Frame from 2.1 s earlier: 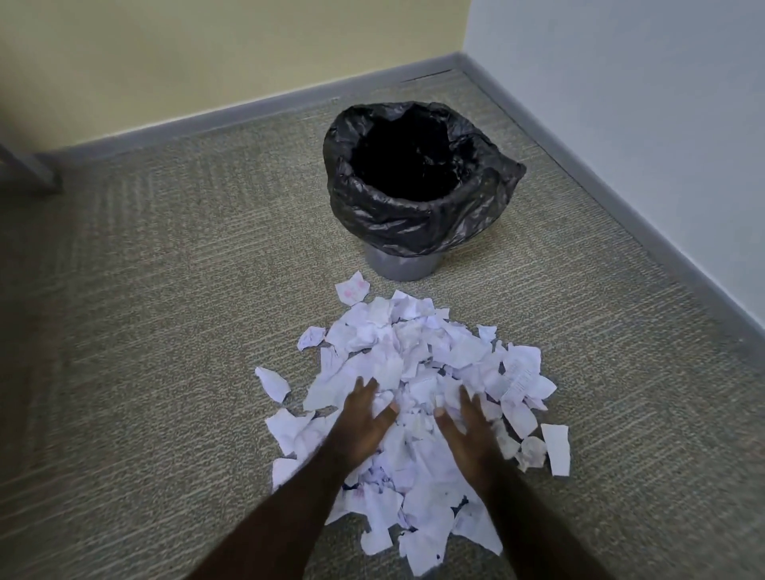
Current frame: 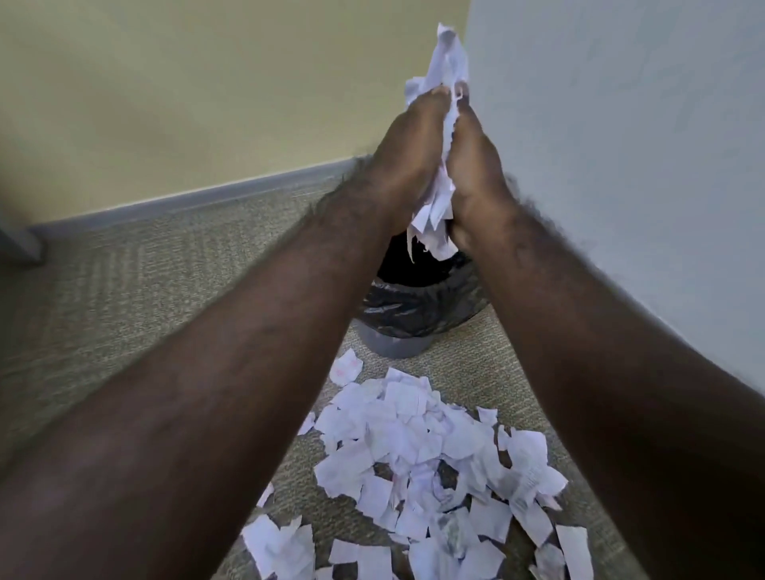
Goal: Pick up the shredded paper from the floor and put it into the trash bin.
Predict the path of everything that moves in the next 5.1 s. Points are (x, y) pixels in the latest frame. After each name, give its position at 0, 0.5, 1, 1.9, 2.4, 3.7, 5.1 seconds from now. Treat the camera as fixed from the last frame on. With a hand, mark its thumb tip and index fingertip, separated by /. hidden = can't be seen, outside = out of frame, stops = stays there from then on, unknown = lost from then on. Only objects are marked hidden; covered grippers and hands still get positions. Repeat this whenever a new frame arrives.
bunch of white paper scraps: (440, 149) (414, 229) (415, 278) stops
bunch of white paper scraps: hidden hidden hidden outside outside (379, 549) (399, 562)
left hand: (441, 98)/(459, 123) (409, 201)/(430, 211) (386, 195)/(381, 213) (267, 464)/(269, 444) outside/(288, 561) (361, 567)/(342, 492) (398, 552)/(388, 503)
right hand: (457, 98)/(416, 116) (410, 196)/(400, 205) (410, 209)/(406, 234) (546, 510)/(552, 494) outside outside/(407, 525) (405, 537)/(418, 489)

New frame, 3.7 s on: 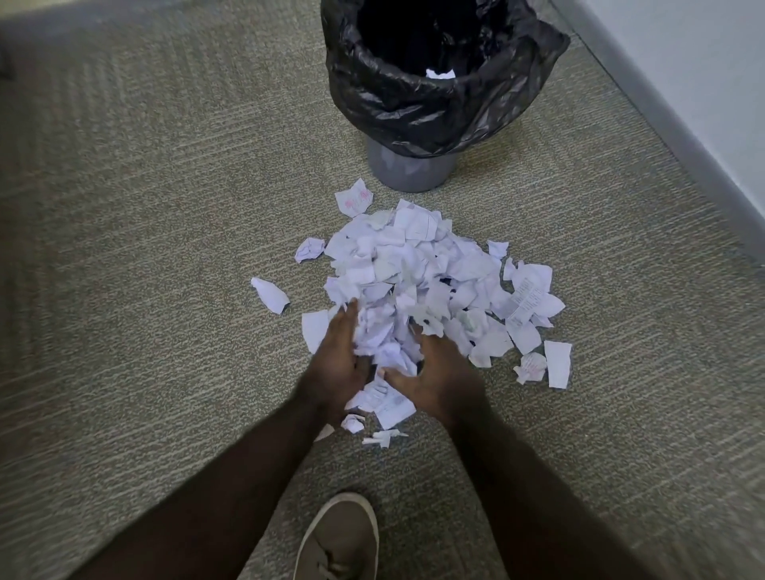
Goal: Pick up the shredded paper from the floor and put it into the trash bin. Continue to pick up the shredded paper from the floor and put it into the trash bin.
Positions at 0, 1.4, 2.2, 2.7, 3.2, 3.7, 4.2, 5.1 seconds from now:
bunch of white paper scraps: (386, 347) (402, 356) (420, 339) (448, 159) outside (435, 11) (412, 63) (412, 63)
left hand: (371, 354)/(353, 299) (402, 342)/(395, 308) (428, 302)/(419, 288) (458, 110)/(476, 88) outside outside outside (280, 281)/(281, 258)
right hand: (383, 371)/(412, 326) (409, 331)/(423, 298) (422, 300)/(405, 299) (459, 102)/(417, 107) outside outside outside (531, 302)/(535, 290)

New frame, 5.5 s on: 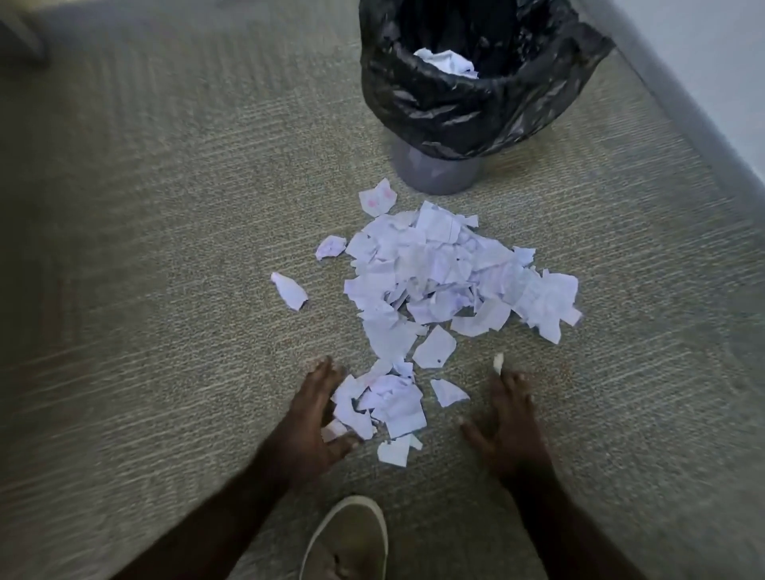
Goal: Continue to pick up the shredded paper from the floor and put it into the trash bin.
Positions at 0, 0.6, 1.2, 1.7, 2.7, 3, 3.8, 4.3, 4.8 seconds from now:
bunch of white paper scraps: (382, 407) (393, 404) (397, 353) (403, 351) (408, 344) (412, 340) (447, 127) outside outside
left hand: (363, 437)/(342, 367) (397, 439)/(382, 374) (388, 364)/(388, 315) (364, 331)/(349, 280) (420, 364)/(417, 319) (428, 347)/(419, 312) (460, 122)/(462, 79) outside outside
right hand: (459, 420)/(494, 367) (384, 442)/(414, 385) (415, 372)/(409, 315) (435, 379)/(478, 334) (398, 343)/(410, 312) (401, 338)/(407, 307) (425, 185)/(432, 88) outside (466, 21)/outside

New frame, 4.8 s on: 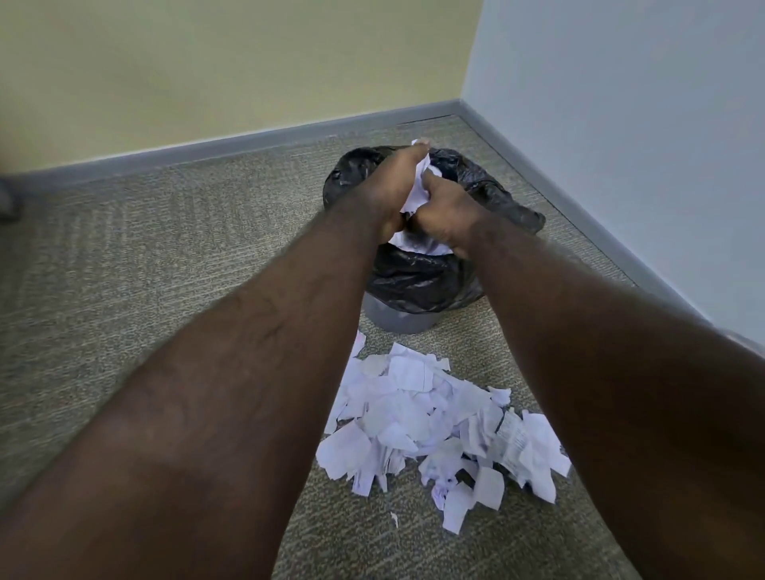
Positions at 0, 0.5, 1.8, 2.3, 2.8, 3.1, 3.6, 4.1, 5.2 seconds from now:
bunch of white paper scraps: (417, 185) (406, 233) (406, 233) (406, 233) (406, 233) (406, 233) (406, 233) hidden hidden
bunch of white paper scraps: (436, 425) (436, 425) (413, 430) (411, 434) (411, 472) (413, 486) (410, 449) (417, 227) (413, 183)
left hand: (418, 145)/(430, 161) (394, 106)/(383, 128) (312, 427)/(286, 401) (392, 428)/(378, 393) (420, 469)/(428, 468) (417, 477)/(434, 467) (425, 453)/(445, 437) (418, 236)/(463, 229) (423, 191)/(417, 206)
right hand: (418, 208)/(417, 180) (445, 202)/(440, 156) (490, 443)/(520, 405) (426, 455)/(447, 403) (404, 483)/(409, 440) (411, 498)/(405, 459) (411, 472)/(408, 414) (404, 269)/(404, 219) (402, 205)/(402, 213)

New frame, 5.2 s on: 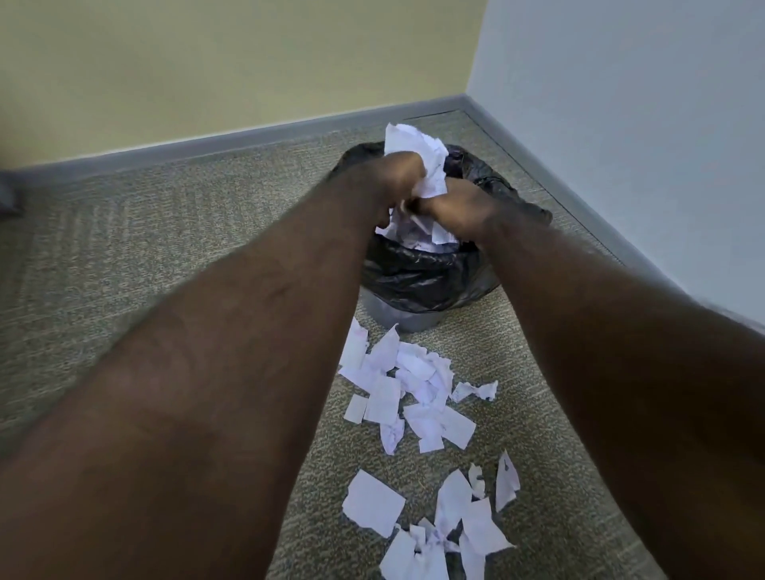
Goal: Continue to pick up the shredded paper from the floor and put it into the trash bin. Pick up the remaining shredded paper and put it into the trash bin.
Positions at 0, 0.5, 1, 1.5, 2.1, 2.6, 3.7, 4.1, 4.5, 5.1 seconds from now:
bunch of white paper scraps: (417, 179) (411, 212) (387, 206) (388, 219) (404, 225) stops
bunch of white paper scraps: (436, 526) (436, 526) (436, 526) (436, 526) (436, 526) (416, 557) (367, 557) (368, 553) (372, 551) (374, 532)
left hand: (427, 187)/(420, 203) (376, 170)/(373, 171) (393, 242)/(355, 198) (393, 239)/(349, 190) (329, 427)/(312, 380) outside/(396, 507) outside/(354, 489) outside/(362, 509) (371, 554)/(368, 492) (369, 553)/(389, 537)
right hand: (405, 202)/(405, 210) (433, 189)/(446, 182) (389, 231)/(390, 206) (382, 245)/(393, 240) (512, 418)/(509, 397) outside/(458, 476) outside/(388, 517) (387, 579)/(376, 521) unknown

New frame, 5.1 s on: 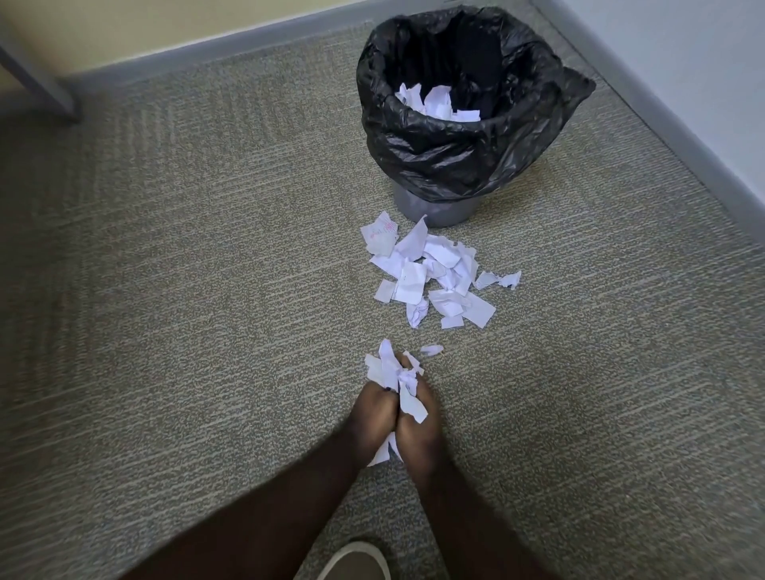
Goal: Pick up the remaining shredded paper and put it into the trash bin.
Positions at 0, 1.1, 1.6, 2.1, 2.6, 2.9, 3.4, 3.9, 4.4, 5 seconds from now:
bunch of white paper scraps: (398, 383) (473, 26) (436, 102) stops
bunch of white paper scraps: (428, 271) (428, 271) (428, 271) (428, 271) (428, 271) (428, 271) (426, 270) (419, 309) (403, 379) (404, 409)
left hand: (393, 392)/(410, 383) (469, 34)/(480, 45) (437, 59)/(443, 42) (409, 12)/(423, 14) (323, 97)/(322, 65) (345, 193)/(343, 171) (412, 244)/(403, 224) (407, 299)/(408, 287) (380, 454)/(392, 355) (406, 448)/(398, 381)
right hand: (396, 374)/(393, 359) (457, 50)/(435, 44) (452, 59)/(458, 78) (464, 38)/(466, 5) (588, 114)/(579, 96) (503, 275)/(526, 253) (434, 276)/(461, 239) (416, 328)/(426, 282) (415, 431)/(411, 342) (404, 465)/(404, 368)

